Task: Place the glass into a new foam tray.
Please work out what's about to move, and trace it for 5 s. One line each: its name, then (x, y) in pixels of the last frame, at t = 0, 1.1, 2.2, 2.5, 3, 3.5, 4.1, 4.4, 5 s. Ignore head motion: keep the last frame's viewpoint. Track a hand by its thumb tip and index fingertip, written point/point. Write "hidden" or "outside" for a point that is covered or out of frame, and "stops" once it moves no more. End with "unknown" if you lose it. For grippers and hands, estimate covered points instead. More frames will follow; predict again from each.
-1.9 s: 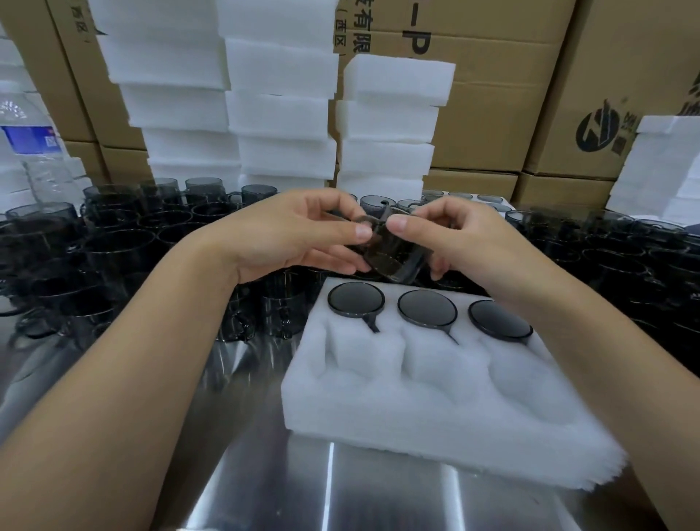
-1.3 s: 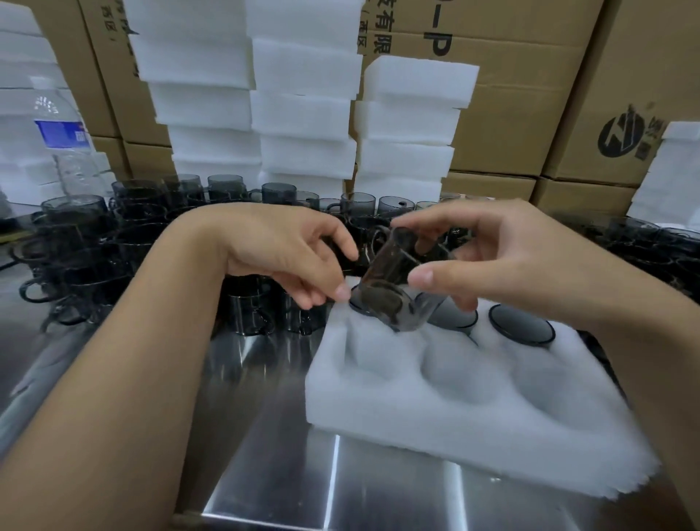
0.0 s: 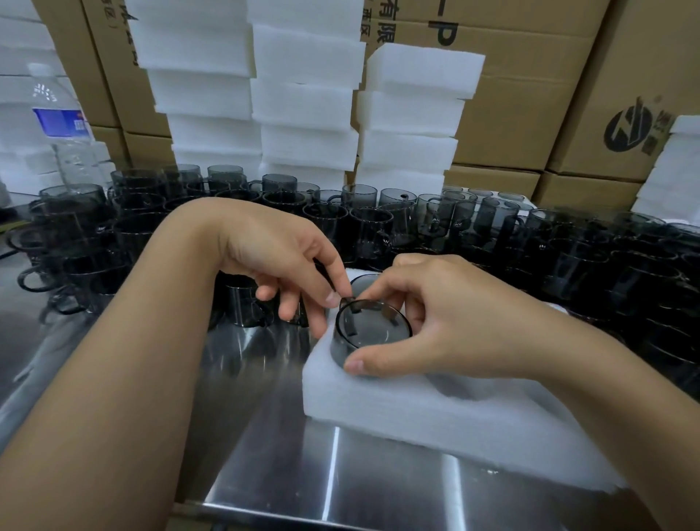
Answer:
smoky glass mug: (372, 232) (372, 232) (383, 232) (399, 211) (469, 228) (463, 216) (470, 220) (442, 238) (441, 259)
left hand: (337, 300)/(345, 295) (324, 345)/(322, 300) (402, 258)/(403, 205) (415, 242)/(420, 193) (437, 277)/(463, 242) (414, 241)/(420, 227) (421, 236)/(422, 229) (396, 215)/(403, 200) (400, 227)/(415, 216)
right hand: (343, 376)/(345, 317) (385, 383)/(347, 329) (386, 285)/(379, 303) (478, 194)/(466, 217) (493, 185)/(469, 201) (488, 198)/(477, 184) (493, 207)/(477, 195) (463, 227)/(440, 212) (419, 283)/(410, 203)

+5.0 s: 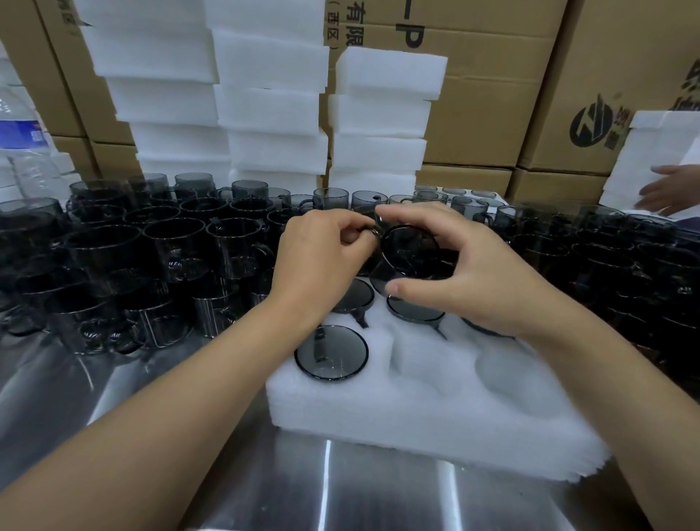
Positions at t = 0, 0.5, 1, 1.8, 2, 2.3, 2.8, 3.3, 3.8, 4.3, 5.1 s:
smoky glass mug: (405, 261) (433, 276) (429, 340) (421, 360) (420, 361) stops
smoky glass mug: hidden hidden (286, 231) (286, 231) (286, 231) (286, 231) (298, 230) (293, 226) (343, 208) (419, 218) (442, 222)
left hand: (366, 230)/(381, 218) (394, 227)/(419, 225) (392, 294)/(430, 280) (384, 302)/(420, 291) (401, 338)/(430, 305) (396, 374)/(429, 286) (334, 219)/(325, 196) (305, 227)/(301, 227) (351, 216)/(342, 207) (413, 245)/(407, 237) (431, 266)/(417, 189)
right hand: (384, 285)/(370, 206) (458, 299)/(410, 208) (454, 378)/(383, 305) (424, 416)/(364, 335) (420, 388)/(361, 310) (415, 337)/(423, 334) (416, 343)/(425, 338) (402, 300)/(424, 322) (403, 226)/(407, 258) (421, 209)/(415, 219) (462, 208)/(432, 210)

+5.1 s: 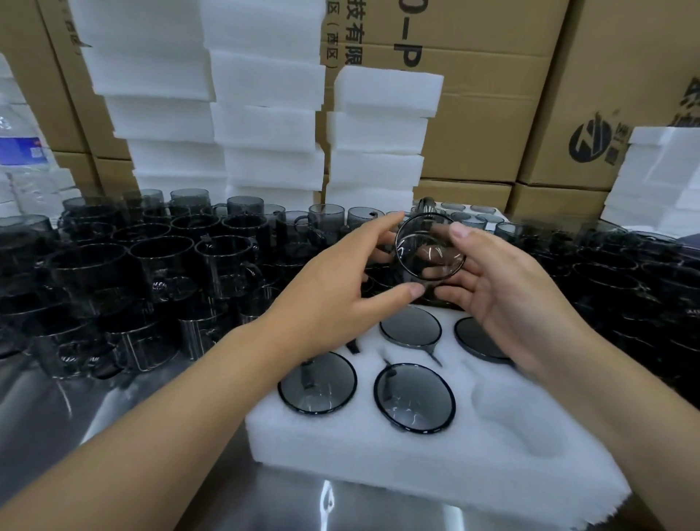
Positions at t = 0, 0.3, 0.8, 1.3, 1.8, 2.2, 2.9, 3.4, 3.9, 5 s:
smoky glass mug: (429, 247) (423, 254) (414, 265) (421, 261) (414, 255) (433, 276) (533, 407) (522, 415) hidden (541, 413)
left hand: (424, 288)/(410, 207) (422, 296)/(419, 215) (419, 313)/(408, 190) (431, 297)/(420, 195) (410, 258)/(401, 232) (439, 322)/(431, 223) (416, 298)/(427, 266) (419, 304)/(426, 284) (416, 304)/(425, 292) (350, 380)/(359, 351)
right hand: (454, 229)/(425, 230) (457, 237)/(421, 224) (436, 268)/(427, 220) (449, 239)/(414, 233) (433, 242)/(416, 228) (417, 284)/(434, 239) (533, 479)/(505, 346) (505, 419)/(481, 360) (434, 375)/(408, 308) (505, 387)/(519, 389)

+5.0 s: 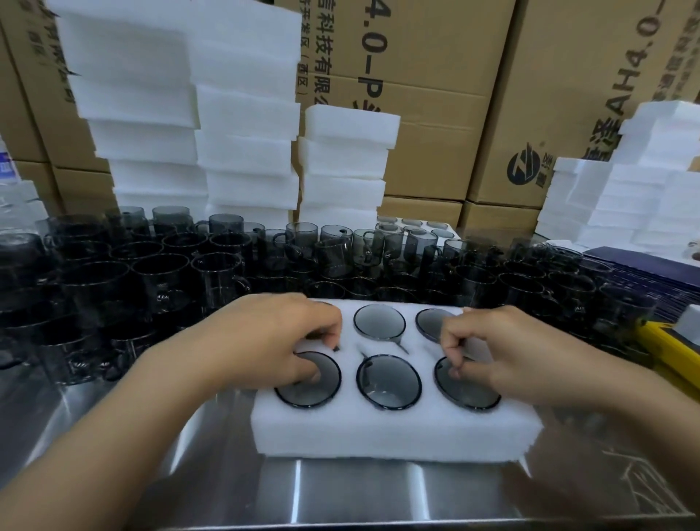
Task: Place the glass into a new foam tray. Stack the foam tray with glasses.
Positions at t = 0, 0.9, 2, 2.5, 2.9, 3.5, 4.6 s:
smoky glass mug: (308, 381) (355, 190) (401, 194) (391, 202) stops
smoky glass mug: (389, 382) (427, 191) (432, 196) (419, 205) stops
white foam tray: (392, 389) (407, 208) (427, 205) (416, 211) (424, 217) stops
white foam tray: (352, 126) (352, 126) (352, 126) (368, 123) (374, 89) (368, 186) (398, 409)
left hand: (330, 369)/(337, 345) (359, 199)/(370, 180) (365, 119)/(375, 82) (354, 129)/(361, 82) (346, 116)/(371, 79) (284, 209)/(273, 197) (418, 348)/(421, 315)
right hand: (446, 368)/(453, 367) (477, 250)/(437, 169) (450, 213)/(437, 200) (442, 218)/(424, 201) (415, 89)/(405, 75) (432, 226)/(423, 202) (425, 312)/(418, 333)

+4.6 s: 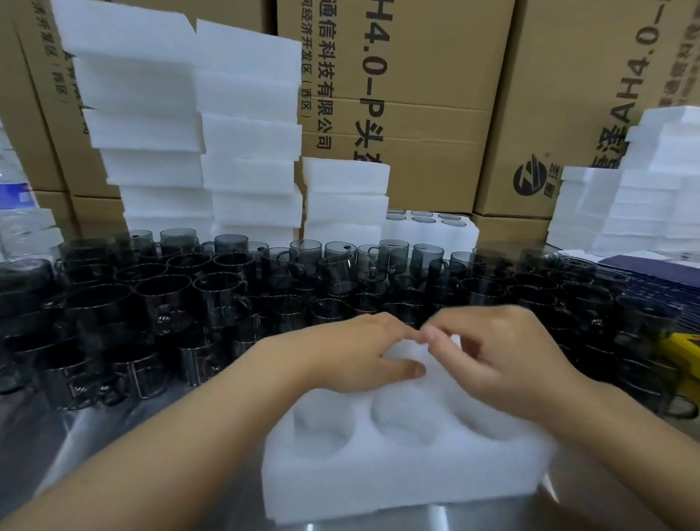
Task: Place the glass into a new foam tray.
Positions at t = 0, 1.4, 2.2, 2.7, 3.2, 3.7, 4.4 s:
white foam tray: (405, 432) (399, 419) stops
smoky glass mug: hidden (346, 281) (381, 252) (392, 268) (397, 265) (407, 274) (357, 273)
left hand: (424, 366)/(428, 331) (337, 289)/(354, 245) (352, 274)/(389, 233) (394, 288)/(392, 239) (394, 289)/(383, 253) (405, 308)/(392, 256) (326, 275)/(345, 264)
right hand: (428, 328)/(423, 350) (399, 314)/(400, 331) (404, 235)/(393, 240) (400, 266)/(385, 250) (401, 275)/(386, 240) (378, 282)/(392, 249) (388, 285)/(365, 253)

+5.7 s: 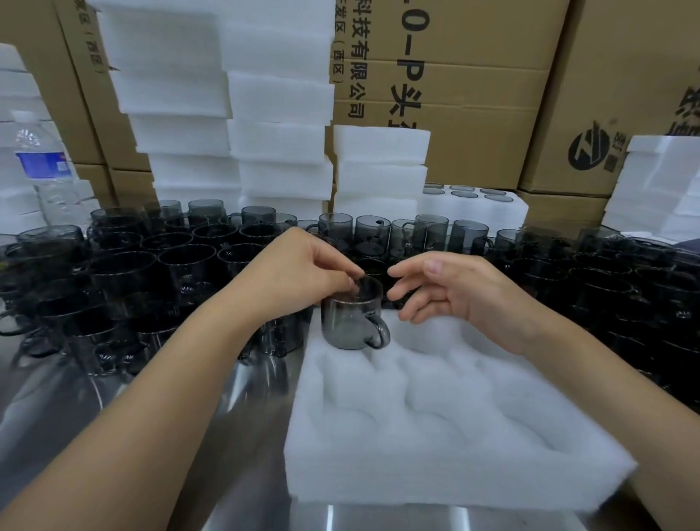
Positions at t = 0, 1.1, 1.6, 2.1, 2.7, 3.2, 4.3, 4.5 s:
smoky glass mug: (352, 313) hidden hidden (361, 329) stops
smoky glass mug: hidden hidden (536, 261) (527, 284) (397, 261) (395, 252) (410, 248) (410, 247)
left hand: (355, 283)/(374, 275) (419, 342)/(420, 289) (432, 343)/(427, 286) (408, 280)/(422, 272) (395, 237)/(406, 259) (371, 240)/(394, 240) (396, 289)/(394, 237) (392, 286)/(397, 240)
right hand: (421, 259)/(385, 271) (405, 265)/(441, 314) (496, 275)/(527, 277) (540, 270)/(538, 272) (412, 277)/(414, 275) (406, 284)/(408, 221) (414, 278)/(422, 226) (408, 272)/(421, 231)

